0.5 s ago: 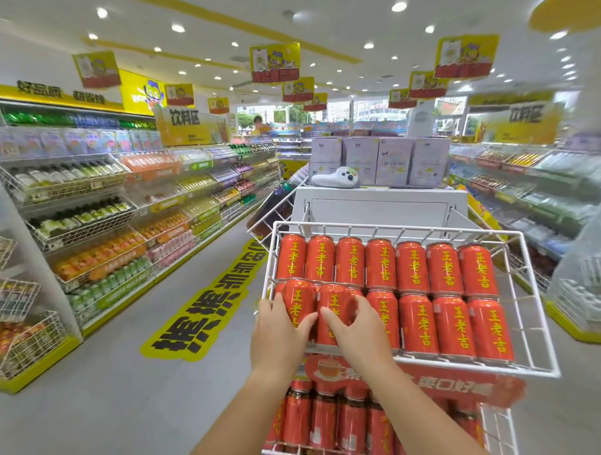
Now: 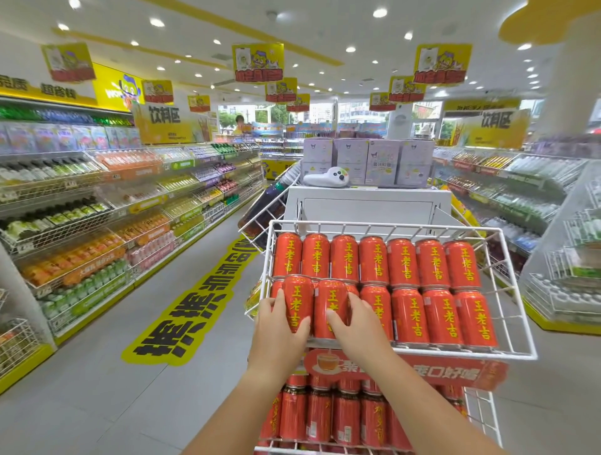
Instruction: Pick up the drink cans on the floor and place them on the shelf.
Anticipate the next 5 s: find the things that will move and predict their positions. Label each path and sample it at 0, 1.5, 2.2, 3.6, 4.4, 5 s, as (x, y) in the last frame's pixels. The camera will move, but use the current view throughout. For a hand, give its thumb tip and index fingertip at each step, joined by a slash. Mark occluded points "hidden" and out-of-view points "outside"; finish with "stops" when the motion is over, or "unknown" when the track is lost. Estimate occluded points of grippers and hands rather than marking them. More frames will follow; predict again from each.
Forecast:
red drink can: hidden outside outside outside (463, 411) (388, 310)
left hand: (308, 315)/(286, 291) outside outside outside outside/(328, 431) (347, 362)/(323, 322)
right hand: (329, 305)/(347, 287) outside outside outside (439, 435)/(446, 408) (372, 312)/(386, 297)

